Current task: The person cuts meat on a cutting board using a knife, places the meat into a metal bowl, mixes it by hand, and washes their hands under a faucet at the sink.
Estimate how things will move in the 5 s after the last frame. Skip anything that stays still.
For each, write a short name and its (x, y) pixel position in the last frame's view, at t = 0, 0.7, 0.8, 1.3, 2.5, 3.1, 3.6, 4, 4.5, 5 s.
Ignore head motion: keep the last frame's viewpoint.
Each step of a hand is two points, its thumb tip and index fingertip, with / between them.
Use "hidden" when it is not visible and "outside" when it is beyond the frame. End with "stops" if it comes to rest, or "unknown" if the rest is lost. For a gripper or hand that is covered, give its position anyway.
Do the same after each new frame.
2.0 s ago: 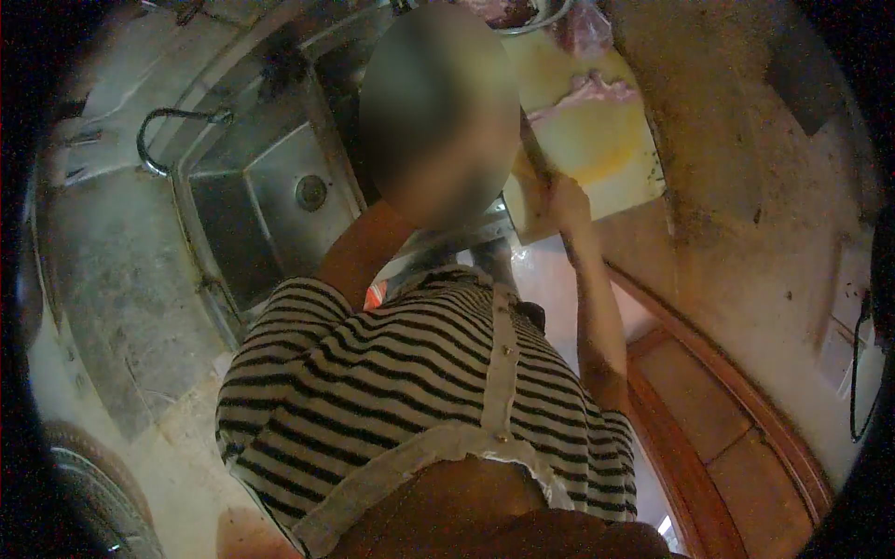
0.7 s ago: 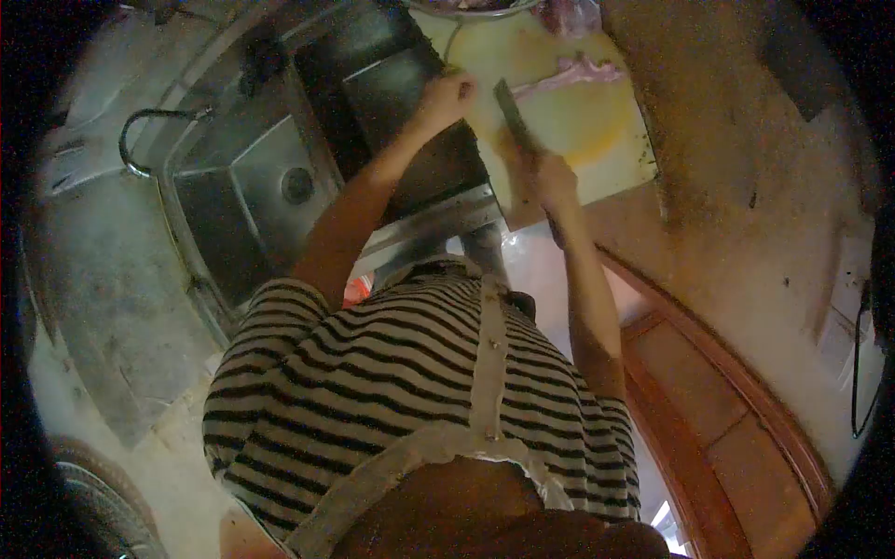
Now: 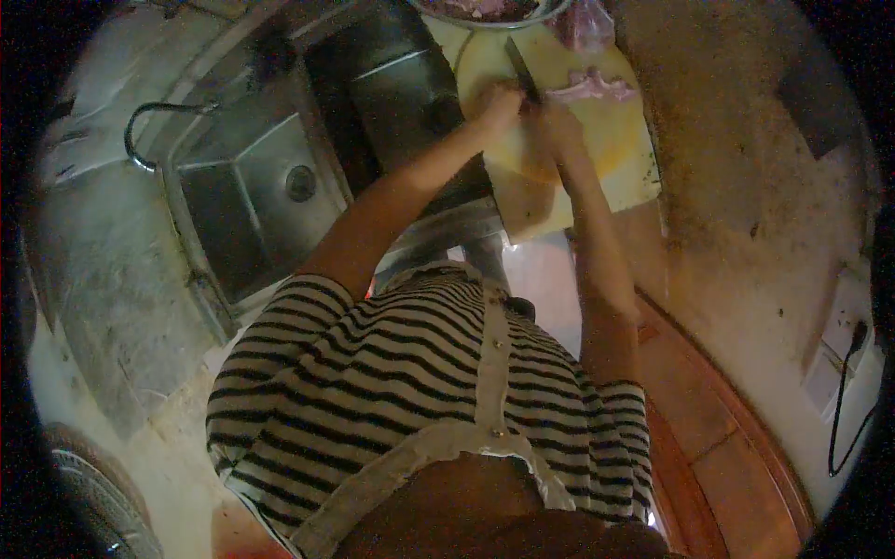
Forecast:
cleaver knife: (526, 80) (576, 172) (583, 171) (565, 165) (543, 168) (589, 159) (548, 146) (529, 105) (587, 160) (557, 141)
left hand: (522, 119)/(520, 108) (519, 17)/(509, 7) (545, 94)/(542, 80) (495, 135)/(491, 122) (505, 120)/(502, 110) (533, 135)/(530, 124) (523, 129)/(524, 117) (517, 130)/(520, 119) (547, 123)/(545, 112) (530, 119)/(533, 111)
right hand: (532, 117)/(541, 111) (575, 199)/(578, 205) (582, 199)/(581, 206) (572, 198)/(576, 200) (555, 202)/(562, 199) (595, 196)/(598, 193) (563, 189)/(567, 181) (535, 143)/(546, 138) (593, 191)/(597, 196) (577, 183)/(578, 181)

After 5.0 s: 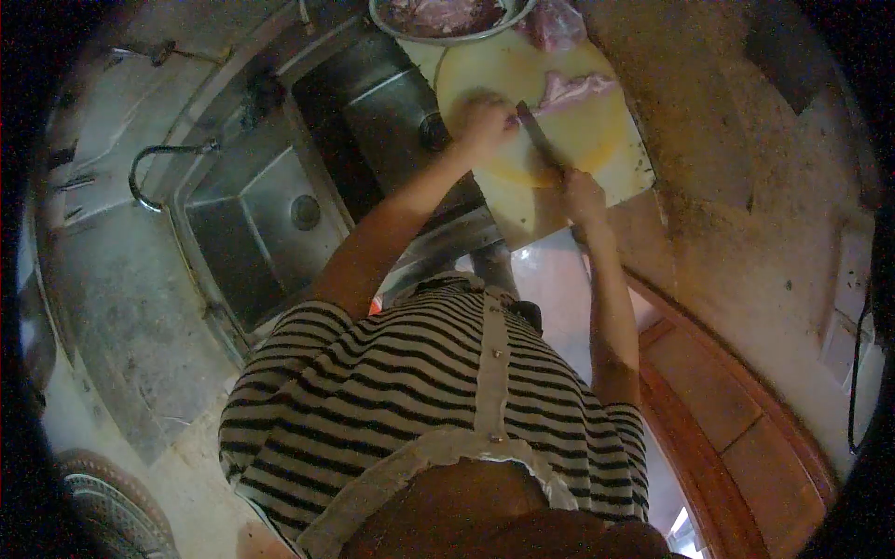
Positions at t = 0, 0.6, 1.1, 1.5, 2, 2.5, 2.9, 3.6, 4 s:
cleaver knife: (543, 143) (541, 144) (573, 162) (544, 154) (536, 149) (526, 115) (563, 192) (580, 209) (584, 214)
small piece of raw meat: hidden hidden hidden hidden hidden (501, 121) (503, 126) (510, 136) (507, 145)
left hand: (511, 125)/(513, 116) (510, 129)/(509, 119) (509, 139)/(510, 124) (517, 132)/(517, 118) (516, 130)/(513, 118) (500, 128)/(499, 116) (505, 136)/(506, 120) outside (507, 157)/(517, 138)
right hand: (567, 181)/(568, 180) (559, 179)/(563, 180) (580, 201)/(584, 195) (561, 194)/(565, 187) (553, 184)/(557, 185) (536, 149)/(541, 136) (563, 217)/(568, 223) (579, 233)/(577, 243) (584, 237)/(582, 246)

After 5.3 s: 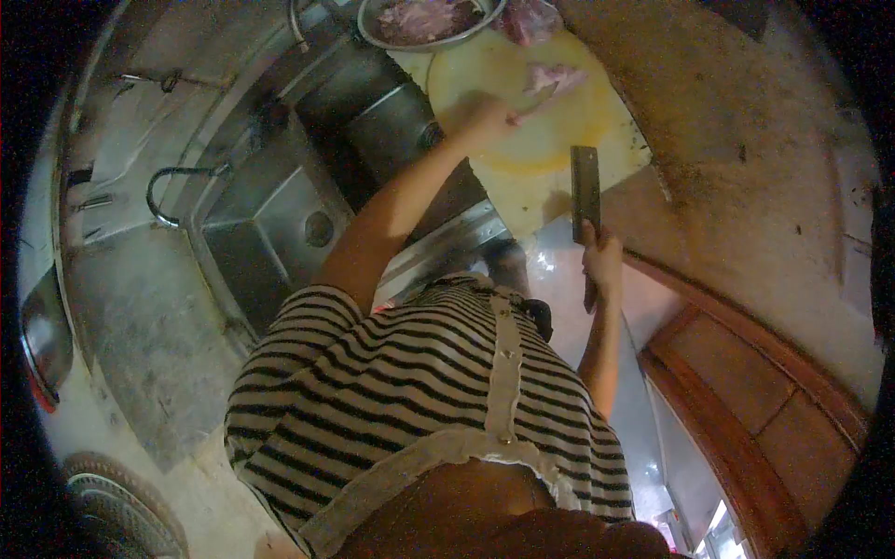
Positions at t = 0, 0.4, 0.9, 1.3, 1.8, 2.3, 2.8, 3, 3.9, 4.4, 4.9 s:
cleaver knife: (586, 198) (539, 162) (518, 135) (517, 142) (559, 143) (519, 99) (583, 154) (580, 150) (510, 108) (580, 151) (543, 137)
left hand: (514, 130)/(508, 121) (478, 137)/(475, 130) (503, 137)/(499, 129) (478, 129)/(477, 123) (531, 131)/(526, 120) (518, 132)/(515, 128) (534, 108)/(527, 98) (515, 129)/(509, 122) (509, 132)/(508, 123) (531, 119)/(527, 110) (514, 130)/(509, 124)
right hand: (586, 223)/(586, 235) (550, 193)/(560, 199) (535, 165)/(540, 162) (535, 171)/(537, 162) (583, 173)/(584, 170) (538, 135)/(544, 131) (590, 191)/(595, 187) (587, 182)/(593, 183) (525, 137)/(530, 136) (588, 187)/(594, 185) (575, 172)/(575, 175)

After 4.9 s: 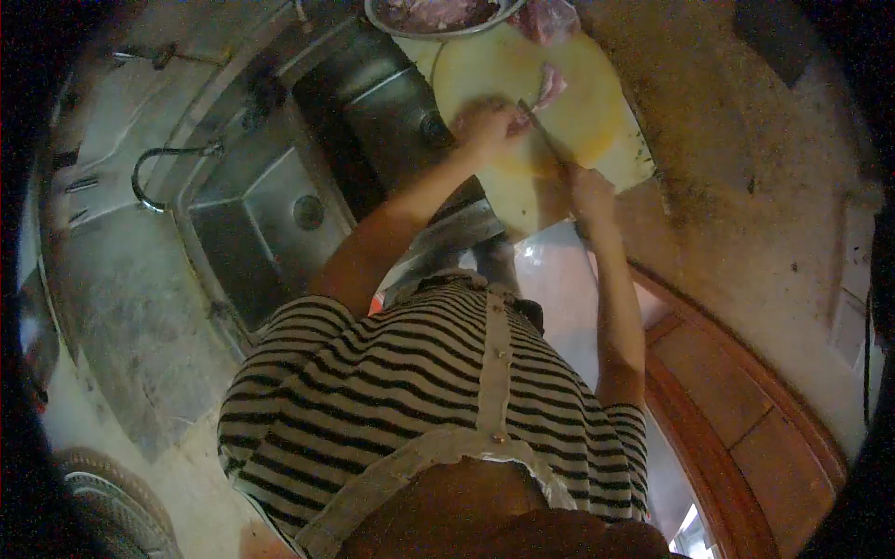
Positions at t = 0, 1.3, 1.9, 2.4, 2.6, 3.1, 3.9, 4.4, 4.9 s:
cleaver knife: (548, 141) (596, 171) (612, 190) (573, 149) (548, 126) (520, 79) (562, 105) (563, 121) (602, 130)
long strip of raw meat: (547, 88) (552, 82) (622, 56) (542, 97) (553, 91) (555, 85) (566, 86) (567, 104) (560, 104)
left hand: (519, 130)/(514, 123) (555, 101)/(548, 96) (607, 48)/(608, 55) (486, 107)/(481, 100) (514, 105)/(510, 100) (518, 109)/(521, 100) (538, 99)/(539, 86) (521, 86)/(519, 84) (564, 110)/(557, 90)
right hand: (578, 180)/(577, 182) (598, 203)/(605, 207) (609, 220)/(607, 225) (582, 183)/(587, 186) (570, 167)/(573, 170) (536, 117)/(542, 112) (571, 133)/(577, 127) (572, 157)/(581, 157) (613, 162)/(617, 170)

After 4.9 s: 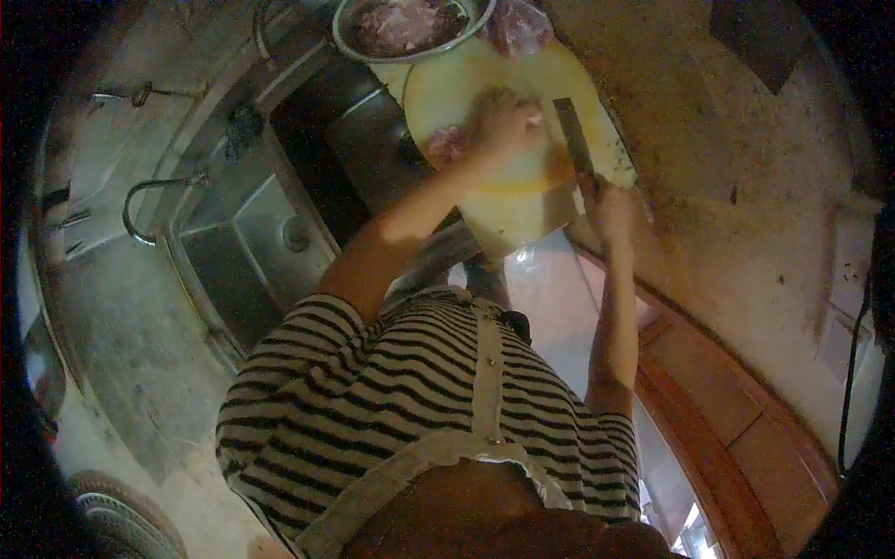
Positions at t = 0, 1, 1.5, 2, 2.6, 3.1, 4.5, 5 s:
cleaver knife: (576, 145) (566, 120) (529, 154) (457, 131) (533, 124) (567, 212) stops
metal bowl of meat: (413, 20) (413, 20) (413, 20) (413, 20) (413, 9) (445, 52) (524, 117) (542, 109)
long strip of raw meat: (534, 119) (509, 110) hidden hidden hidden hidden hidden hidden
bunch of cut meat pieces: (447, 143) (464, 141) (455, 148) (389, 88) hidden hidden hidden hidden
left hand: (537, 126)/(530, 105) (485, 143)/(488, 128) (466, 142)/(456, 117) (428, 57)/(419, 43) (373, 48)/(377, 50) (388, 101)/(392, 101) (457, 130)/(459, 124) (480, 115)/(478, 111)
right hand: (588, 178)/(593, 184) (573, 159)/(578, 156) (524, 179)/(523, 189) (459, 159)/(458, 169) (549, 168)/(558, 144) (565, 156)/(588, 132) (497, 121)/(502, 81) (549, 149)/(545, 113)

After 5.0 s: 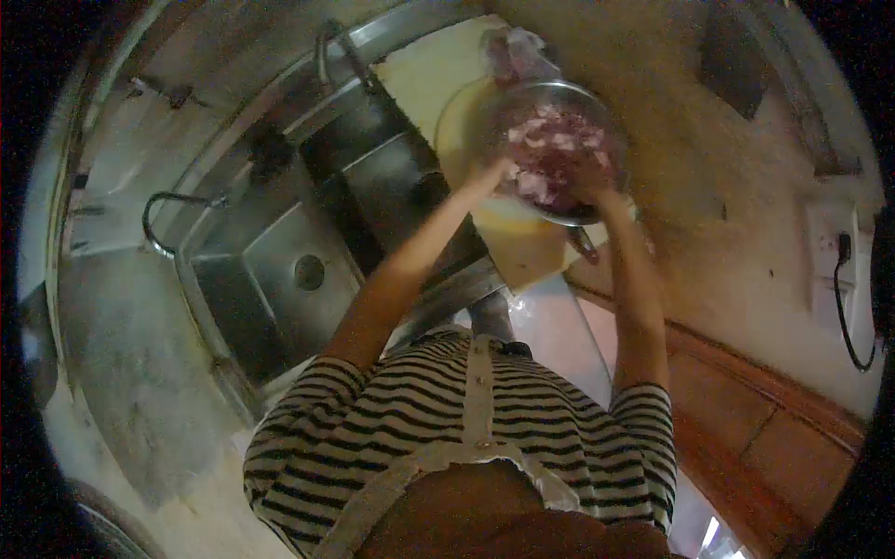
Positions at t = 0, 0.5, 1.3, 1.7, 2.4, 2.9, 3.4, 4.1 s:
left hand: (509, 156)/(504, 154) (369, 73)/(348, 62) (341, 134)/(355, 130) (364, 142)/(363, 136) (331, 138)/(335, 129) (336, 151)/(354, 142) (341, 133)/(353, 126) (344, 96)/(359, 96)
right hand: (562, 188)/(558, 157) (519, 155)/(519, 139) (350, 129)/(349, 132) (356, 149)/(356, 140) (343, 118)/(347, 121) (317, 193)/(338, 155) (330, 121)/(339, 111) (349, 98)/(354, 92)

